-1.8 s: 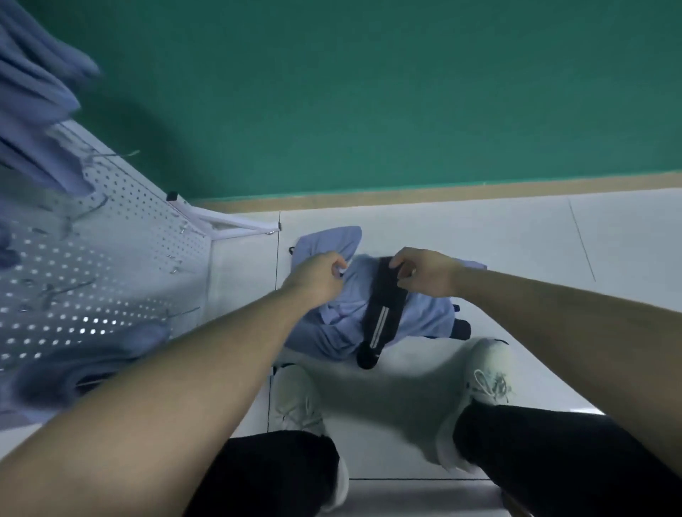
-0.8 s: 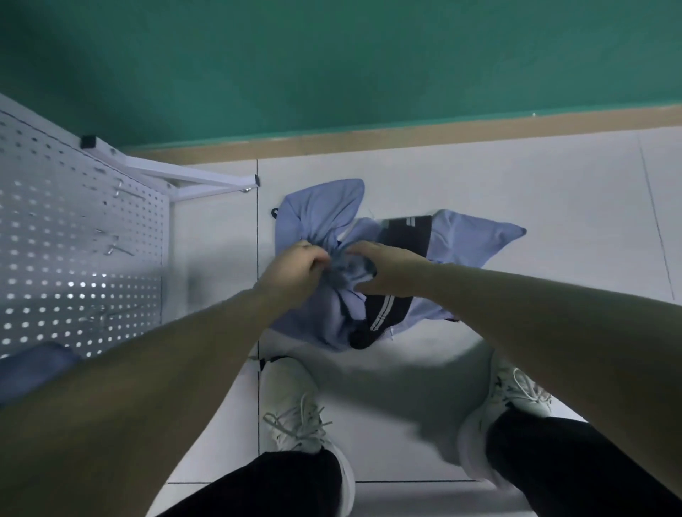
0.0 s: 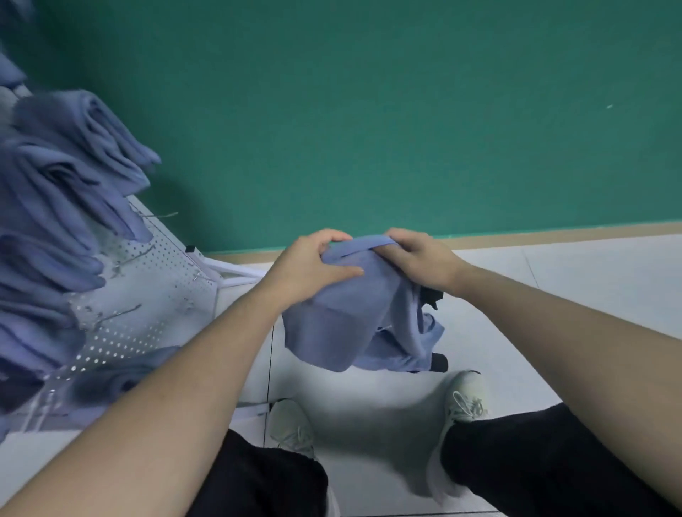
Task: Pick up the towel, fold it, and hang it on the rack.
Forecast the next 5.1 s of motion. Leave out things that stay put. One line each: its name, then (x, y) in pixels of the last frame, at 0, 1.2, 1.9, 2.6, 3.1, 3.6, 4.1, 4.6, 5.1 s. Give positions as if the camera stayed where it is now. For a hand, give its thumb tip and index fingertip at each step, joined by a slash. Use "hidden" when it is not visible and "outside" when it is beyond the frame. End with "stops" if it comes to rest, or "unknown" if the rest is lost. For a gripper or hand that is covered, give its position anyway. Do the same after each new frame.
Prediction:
blue towel: (346, 304) (364, 331) (373, 305) (380, 312) (360, 299) (325, 302) (288, 359) (335, 327) (356, 310)
black strap with grey stripes: (429, 297) (429, 297) (429, 297) (429, 297) (429, 297) (383, 321) (405, 276) (388, 347) (388, 347)
left hand: (362, 268)/(353, 247) (362, 252)/(367, 260) (297, 235)/(307, 245) (376, 235)/(389, 230) (328, 232)/(336, 222) (307, 226)/(326, 219) (331, 326)/(316, 308) (334, 241)/(345, 250) (347, 232)/(363, 223)
right hand: (377, 245)/(380, 260) (383, 244)/(382, 239) (450, 217)/(451, 226) (378, 224)/(390, 226) (390, 243)/(392, 237) (384, 292)/(380, 286) (417, 246)/(407, 239) (362, 254)/(371, 250) (364, 248)/(368, 218)

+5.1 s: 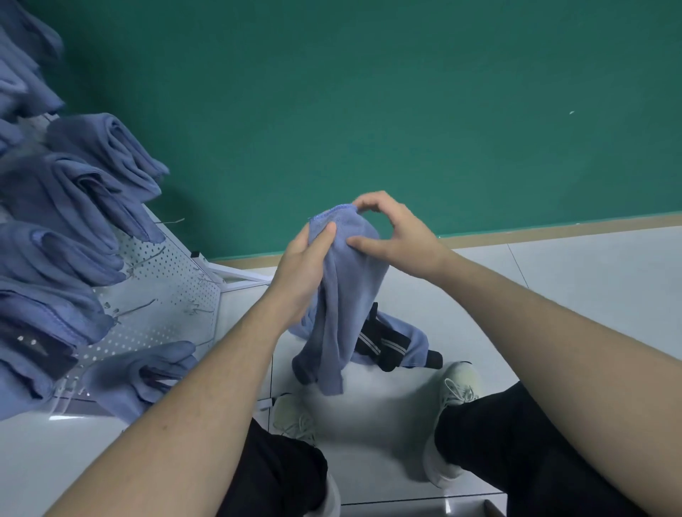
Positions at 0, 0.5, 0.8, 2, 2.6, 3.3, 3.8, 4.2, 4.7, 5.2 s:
blue towel: (343, 293) (347, 280) (342, 273) (410, 334) (406, 283) (435, 234) (449, 277) (388, 241) (455, 266) (378, 281)
left hand: (334, 226)/(347, 219) (332, 213)/(344, 193) (318, 198)/(335, 171) (302, 100)/(232, 77) unknown
right hand: (349, 241)/(352, 214) (368, 221)/(378, 203) (396, 190)/(403, 186) outside unknown

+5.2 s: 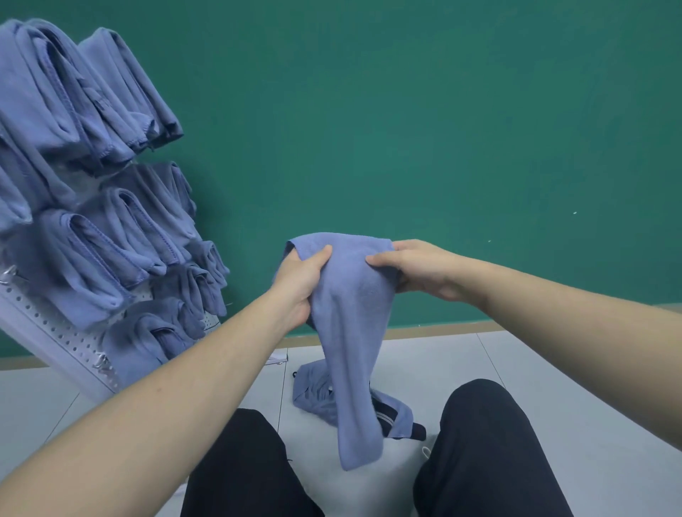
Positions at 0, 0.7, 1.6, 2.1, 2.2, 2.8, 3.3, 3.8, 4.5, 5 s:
blue towel: (352, 320) (369, 319) (363, 312) (356, 320) (357, 320) (358, 324) (360, 300) (358, 336) (349, 325) (348, 308)
left hand: (330, 247)/(330, 244) (339, 260)/(349, 260) (325, 250)/(329, 254) (335, 247)/(318, 248) (336, 250)/(333, 247) (335, 271)/(331, 280) (327, 239)/(323, 247) (336, 275)/(331, 273) (337, 260)/(340, 272) (329, 244)/(342, 249)
right hand: (367, 260)/(360, 266) (367, 232)/(362, 256) (386, 232)/(375, 254) (381, 239)/(404, 242) (385, 242)/(392, 242) (379, 270)/(380, 268) (383, 226)/(394, 245) (355, 272)/(368, 261) (347, 267)/(357, 268) (347, 276)/(329, 260)

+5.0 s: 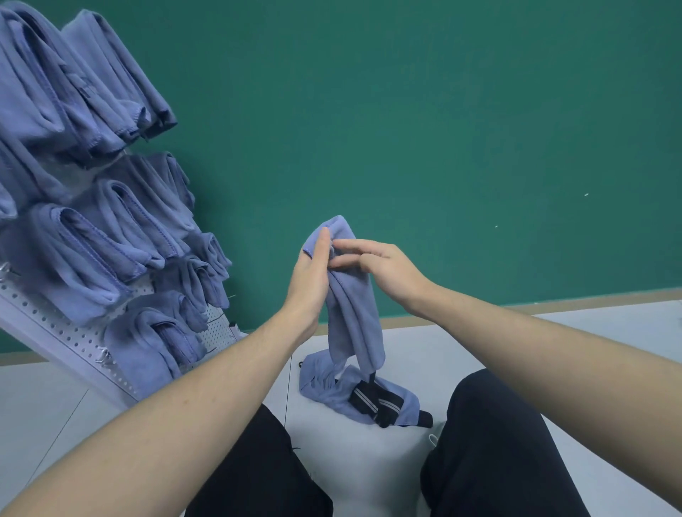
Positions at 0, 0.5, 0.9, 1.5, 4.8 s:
blue towel: (350, 298) (352, 294) (345, 307) (347, 328) (232, 385)
left hand: (329, 232)/(342, 237) (323, 231)/(338, 238) (285, 252)/(308, 257) (284, 319)/(280, 312) (215, 365)/(214, 349)
right hand: (348, 266)/(328, 249) (346, 288)/(356, 275) (338, 312)/(353, 297) (340, 306)/(344, 312) (234, 367)/(225, 356)

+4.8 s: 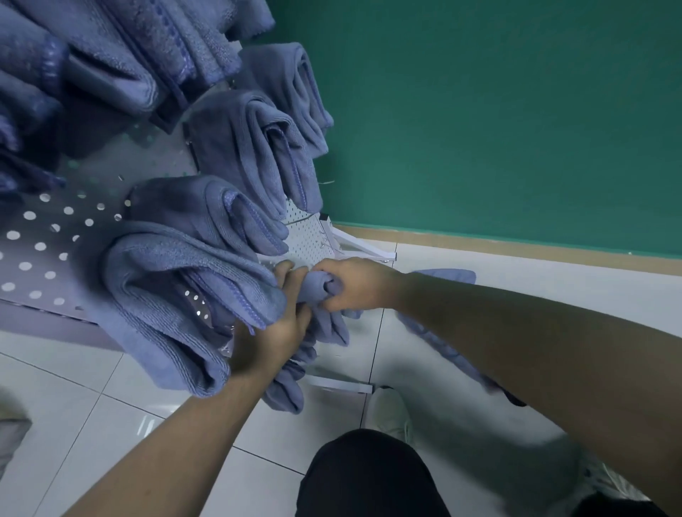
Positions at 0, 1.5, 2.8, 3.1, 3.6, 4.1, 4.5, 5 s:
blue towel: (320, 304) (303, 289) stops
blue towel: (437, 330) (456, 308) (595, 297) (633, 286) (605, 364) (635, 336) (611, 380) (673, 364)
left hand: (300, 298)/(299, 272) (447, 335)/(441, 325) (513, 280)/(499, 282) (489, 246)/(495, 256) (574, 282)/(590, 277) (530, 261)/(532, 252) (586, 290)/(601, 286) (533, 272)/(543, 280)
right hand: (327, 305)/(315, 282) (483, 333)/(478, 332) (647, 252)/outside outside (593, 324)/(583, 293) (662, 268)/(639, 281) (652, 304)/(641, 300) outside

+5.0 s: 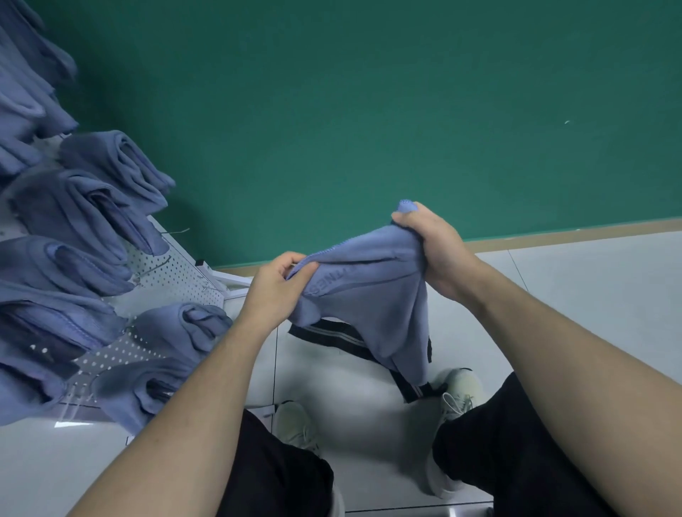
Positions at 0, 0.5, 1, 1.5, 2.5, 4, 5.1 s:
blue towel: (373, 293) (376, 289) (361, 291) (375, 318) (373, 323) (372, 243) (359, 267)
left hand: (314, 262)/(318, 265) (309, 274)/(307, 277) (290, 255)/(288, 257) (340, 256)/(342, 244) (342, 247)/(339, 248) (274, 140)/(272, 146) outside
right hand: (391, 216)/(418, 223) (427, 200)/(418, 212) (405, 227)/(418, 231) (358, 245)/(357, 248) (353, 260)/(335, 253) (406, 150)/(449, 138) outside

